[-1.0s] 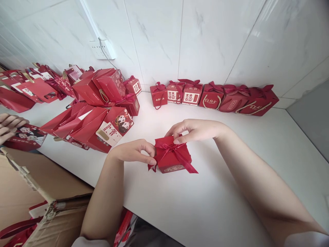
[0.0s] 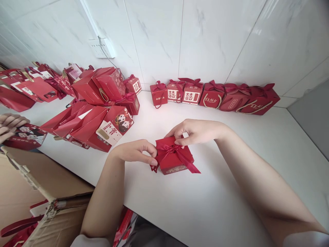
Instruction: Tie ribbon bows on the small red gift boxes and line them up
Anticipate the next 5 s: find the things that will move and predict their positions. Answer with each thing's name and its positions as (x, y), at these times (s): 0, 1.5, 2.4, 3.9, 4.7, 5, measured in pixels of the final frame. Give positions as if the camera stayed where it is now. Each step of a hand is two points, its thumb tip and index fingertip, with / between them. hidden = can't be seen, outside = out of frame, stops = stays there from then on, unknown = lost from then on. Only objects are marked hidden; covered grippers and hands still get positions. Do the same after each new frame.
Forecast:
left hand: (158, 165)/(150, 167) (162, 135)/(162, 134) (172, 149)/(173, 149) (160, 137)/(157, 141) (166, 150)/(148, 150) (166, 151)/(148, 151)

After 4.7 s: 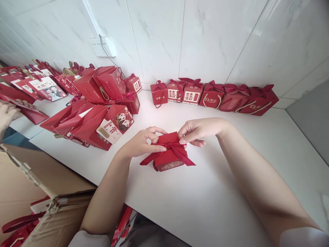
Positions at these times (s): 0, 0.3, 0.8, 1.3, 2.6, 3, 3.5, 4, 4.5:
red gift box with round gold emblem and red cord handles: (169, 152) (169, 153) (167, 148) (167, 145) (169, 117) (173, 118) (174, 116) (169, 124) (172, 115)
left hand: (166, 148)/(148, 149) (165, 150)/(148, 150) (163, 136)/(158, 139) (162, 161)/(163, 124) (168, 126)/(160, 102) (167, 125)/(165, 111) (161, 111)/(165, 116) (161, 114)/(163, 113) (164, 113)/(168, 113)
right hand: (181, 145)/(188, 148) (182, 145)/(188, 148) (178, 139)/(190, 144) (175, 118)/(178, 125) (180, 126)/(181, 104) (176, 128)/(175, 114) (179, 123)/(181, 108) (176, 134)/(175, 113) (181, 120)/(184, 105)

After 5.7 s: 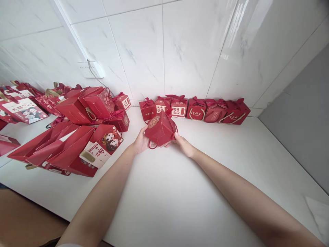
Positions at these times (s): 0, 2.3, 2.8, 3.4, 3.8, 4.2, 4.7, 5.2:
red gift box with round gold emblem and red cord handles: (160, 130) (166, 136) (170, 148) (159, 155) (154, 155) (155, 150) (160, 157) (155, 163)
left hand: (148, 126)/(161, 134) (152, 142)/(155, 140) (143, 157)/(152, 146) (144, 150)/(144, 153) (117, 143)/(117, 148) (106, 148)/(102, 149) (117, 153)/(117, 152) (142, 158)/(134, 141)
right hand: (176, 132)/(163, 144) (168, 146)/(176, 125) (180, 156)/(175, 136) (176, 158)/(179, 156) (190, 134)/(190, 133) (216, 123)/(204, 120) (205, 139)/(199, 139) (178, 159)/(173, 143)

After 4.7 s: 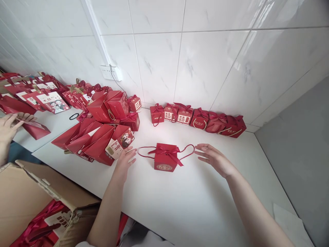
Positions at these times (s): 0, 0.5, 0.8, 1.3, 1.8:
red gift box with round gold emblem and red cord handles: (166, 157) (163, 162) (156, 170) (170, 169) (164, 174)
left hand: (134, 150)/(133, 149) (155, 157)/(149, 143) (150, 153)/(146, 144) (177, 182)/(180, 163) (177, 181)/(174, 169)
right hand: (203, 149)/(199, 147) (180, 161)/(177, 147) (186, 157)/(184, 153) (184, 159)/(182, 158) (185, 160)/(183, 160)

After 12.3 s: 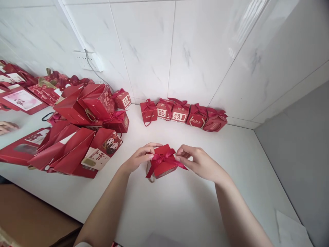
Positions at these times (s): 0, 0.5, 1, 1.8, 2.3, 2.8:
red gift box with gold lettering and gold cord handles: (164, 161) (162, 161) (163, 161) (167, 165) (168, 166) (169, 169)
left hand: (154, 156)/(153, 161) (146, 154)/(144, 162) (155, 165)/(153, 176) (156, 169)/(151, 179) (157, 172)/(151, 181) (150, 184)/(151, 184)
right hand: (178, 157)/(180, 161) (174, 144)/(172, 146) (173, 156)/(171, 151) (175, 157)/(181, 166) (175, 159)/(183, 166) (180, 156)/(183, 162)

